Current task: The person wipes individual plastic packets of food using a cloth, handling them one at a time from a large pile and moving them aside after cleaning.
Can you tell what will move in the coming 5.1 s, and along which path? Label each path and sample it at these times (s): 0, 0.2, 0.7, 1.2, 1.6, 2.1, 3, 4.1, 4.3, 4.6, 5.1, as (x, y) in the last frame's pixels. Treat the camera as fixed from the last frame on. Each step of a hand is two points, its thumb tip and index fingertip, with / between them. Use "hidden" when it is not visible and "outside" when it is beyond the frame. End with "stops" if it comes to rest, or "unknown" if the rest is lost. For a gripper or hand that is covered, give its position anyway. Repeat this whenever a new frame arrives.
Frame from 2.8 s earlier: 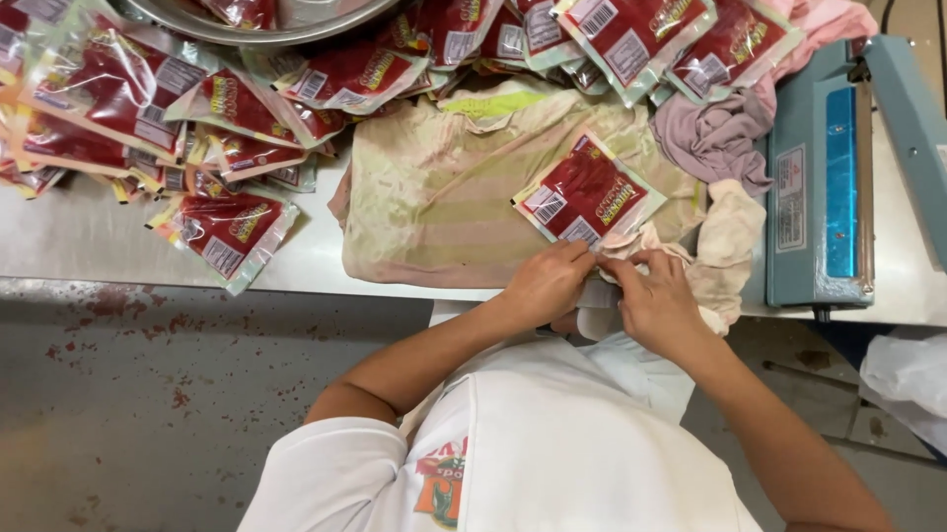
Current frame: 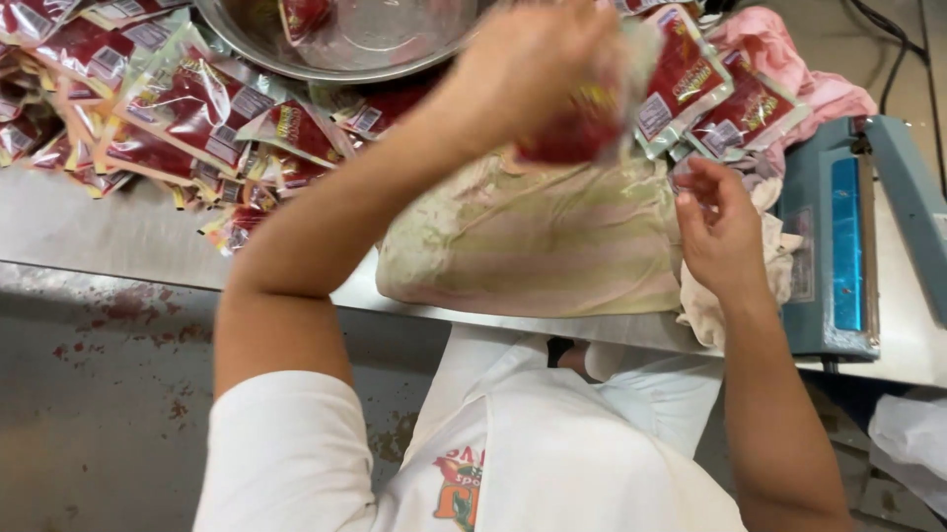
red chicken packet: (584, 111) (656, 215) (659, 246) (653, 253) (647, 265) (656, 258) hidden hidden hidden (631, 262) (658, 259)
cream wiping rag: (747, 273) (747, 273) (747, 273) (747, 273) (747, 273) (747, 268) (625, 266) (614, 275) (632, 286) (658, 287) (720, 298)
left hand: (617, 88)/(617, 67) (651, 188)/(653, 185) (640, 240)/(650, 206) (606, 219)/(612, 223) (599, 233)/(602, 234) (611, 220)/(609, 226) (618, 236)/(602, 236) (627, 259)/(606, 256) (627, 255)/(617, 256) (620, 249)/(627, 254) (613, 234)/(618, 237)
right hand: (687, 194)/(694, 166) (689, 208)/(695, 208) (697, 253)/(698, 253) (716, 260)/(720, 266) (706, 270)/(708, 274) (701, 285)/(728, 256) (608, 267)/(608, 213) (616, 281)/(608, 208) (653, 272)/(640, 245) (702, 285)/(689, 259) (764, 304)/(764, 238)

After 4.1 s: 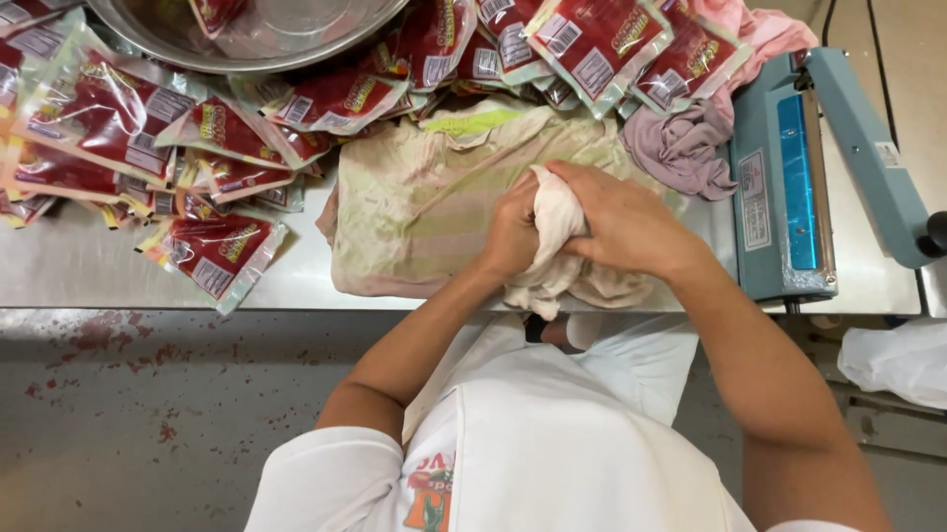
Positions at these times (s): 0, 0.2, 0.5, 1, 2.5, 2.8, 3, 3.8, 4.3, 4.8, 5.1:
red chicken packet: hidden hidden (584, 225) (611, 218) (765, 181) (768, 178) (766, 177) (757, 170) (753, 174) stops
cream wiping rag: (565, 239) (588, 249) (615, 247) (679, 250) (670, 172) stops
blue heat sealer lever: (870, 152) (870, 152) (870, 152) (870, 152) (870, 152) (870, 152) (858, 151) (836, 151) stops
left hand: (580, 222)/(559, 221) (579, 218)/(569, 220) (572, 213)/(579, 217) (565, 198)/(569, 201) (747, 192)/(727, 174) (741, 189)/(727, 172) (736, 187)/(725, 172) (755, 173)/(741, 162) (740, 170)/(730, 166) stops
right hand: (571, 245)/(555, 171) (608, 232)/(593, 207) (659, 240)/(644, 214) (722, 251)/(716, 184) (837, 181)/(848, 199) unknown

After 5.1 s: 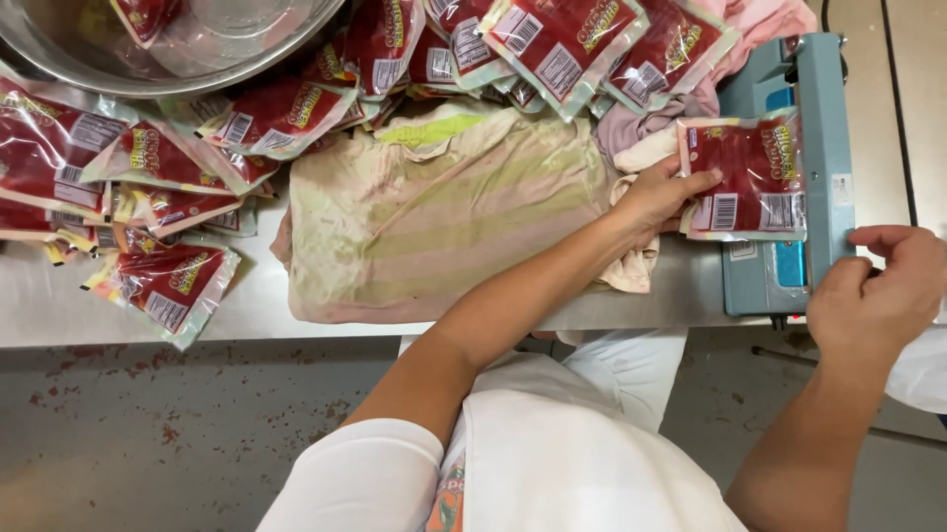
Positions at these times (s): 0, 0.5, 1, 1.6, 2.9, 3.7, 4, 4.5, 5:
red chicken packet: (743, 177) (746, 176) (647, 185) (521, 228) hidden (521, 226) (519, 218) (511, 223) (514, 215)
cream wiping rag: (639, 192) (639, 192) (639, 192) (597, 191) (532, 222) (590, 223) (584, 254) (629, 242) (650, 252)
blue heat sealer lever: (829, 163) (831, 164) (834, 152) (804, 208) stops
left hand: (720, 174)/(716, 168) (726, 173)/(721, 163) (618, 190)/(625, 152) (464, 229)/(450, 227) (456, 231)/(453, 234) (458, 231)/(454, 233) (458, 229)/(453, 233) (512, 256)/(518, 241) (535, 261)/(536, 255)
right hand: (866, 271)/(862, 244) (873, 265)/(853, 250) (880, 208)/(879, 190) (623, 173)/(630, 149) (494, 239)/(484, 205) (595, 251)/(577, 222) (571, 293)/(550, 268) (610, 268)/(623, 227) (600, 266)/(606, 235)

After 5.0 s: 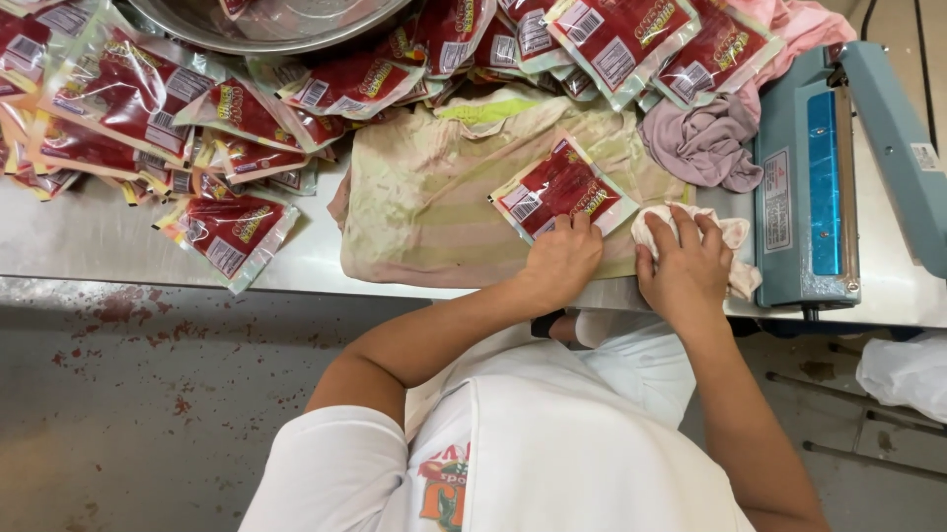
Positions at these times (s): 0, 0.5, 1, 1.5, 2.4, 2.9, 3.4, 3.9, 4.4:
red chicken packet: (564, 197) (570, 190) (572, 192) (565, 191) (573, 199) (580, 204) (532, 211) (568, 205) (572, 199)
cream wiping rag: (692, 239) (696, 241) (701, 238) (689, 238) (684, 248) (688, 228) (620, 198) (624, 220) (669, 238)
left hand: (580, 241)/(582, 235) (593, 233)/(591, 234) (601, 237)/(593, 240) (592, 226)/(581, 233) (584, 267)/(584, 266) (524, 209)/(517, 203) (502, 214)/(498, 215) stops
right hand: (642, 250)/(650, 221) (649, 255)/(654, 220) (660, 241)/(676, 215) (627, 227)/(621, 207) (630, 282)/(612, 246) (655, 196)/(674, 161) (549, 195)/(535, 171) (612, 210)/(613, 167) (635, 276)/(618, 236)

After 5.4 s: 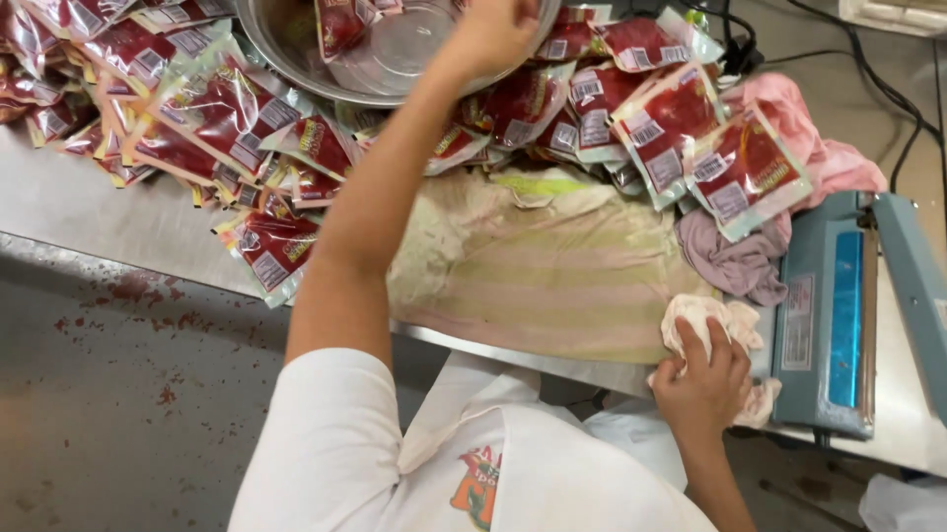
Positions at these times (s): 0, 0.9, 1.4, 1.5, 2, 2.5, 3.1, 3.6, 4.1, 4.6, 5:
red chicken packet: (342, 27) (350, 17) (518, 55) (568, 130) (628, 326) (637, 317) (626, 314) (623, 317) (624, 313) (608, 314) (593, 314)
cream wiping rag: (713, 340) (711, 326) (728, 312) (723, 313) (732, 336) (732, 336) (732, 336) (732, 336) (722, 349) (589, 316) (621, 340)
left hand: (527, 34)/(523, 29) outside (499, 30)/(513, 16) (551, 101)/(569, 88) (619, 326)/(636, 315) (595, 274)/(592, 269) (571, 271)/(572, 269) (573, 262)/(576, 270) (579, 262)/(584, 264) (572, 270)/(574, 268) (597, 282)/(593, 284)
right hand: (688, 359)/(677, 323) (684, 354)/(674, 315) (697, 323)/(705, 294) (673, 325)/(686, 300) (639, 299)/(641, 297) (689, 311)/(684, 319) (678, 318)/(675, 326) (676, 304)/(669, 306) (715, 335)/(729, 314) (566, 325)/(577, 226) (613, 311)/(616, 275)

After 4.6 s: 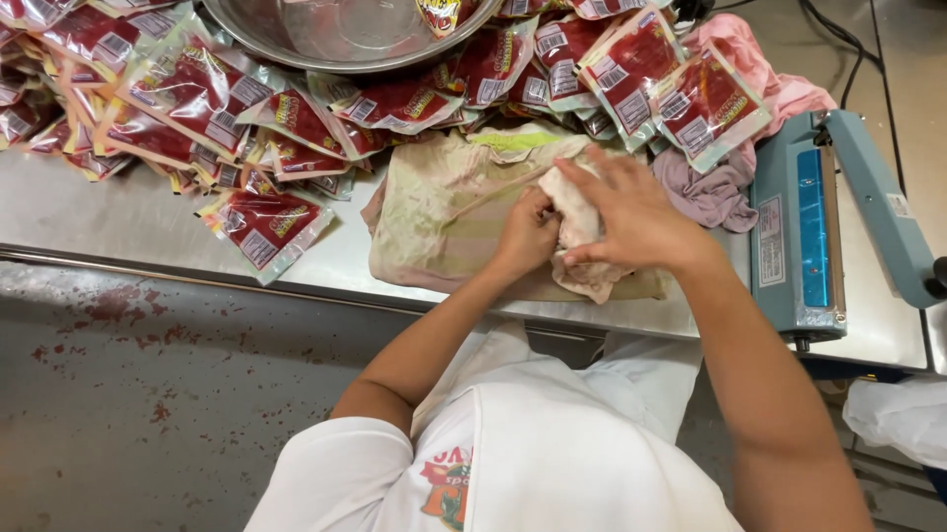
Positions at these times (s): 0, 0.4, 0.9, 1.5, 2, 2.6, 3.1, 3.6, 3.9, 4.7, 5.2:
red chicken packet: (600, 233) (586, 230) (611, 241) (616, 245) (610, 244) (610, 238) hidden hidden hidden (605, 247) (601, 247)
cream wiping rag: (584, 229) (616, 259) (698, 257) (702, 257) (702, 257) (751, 232) (562, 247) (586, 245) (576, 255) (658, 266) (725, 222)
left hand: (560, 218)/(562, 215) (586, 219)/(583, 222) (573, 207)/(570, 207) (571, 212)/(580, 215) (561, 218)/(560, 232) (568, 202)/(565, 212) (572, 219)/(563, 211) (590, 229)/(580, 225) (576, 224)/(571, 230) (561, 221)/(570, 221) (566, 213)/(567, 217)
right hand: (561, 258)/(562, 163) (604, 246)/(603, 215) (685, 246)/(700, 190) (668, 241)/(665, 239) (700, 230)/(719, 206) (792, 227)/(842, 238) (560, 260)/(549, 181) (601, 269)/(590, 187) (576, 252)/(565, 202) (700, 260)/(684, 233) (636, 231)/(641, 234)

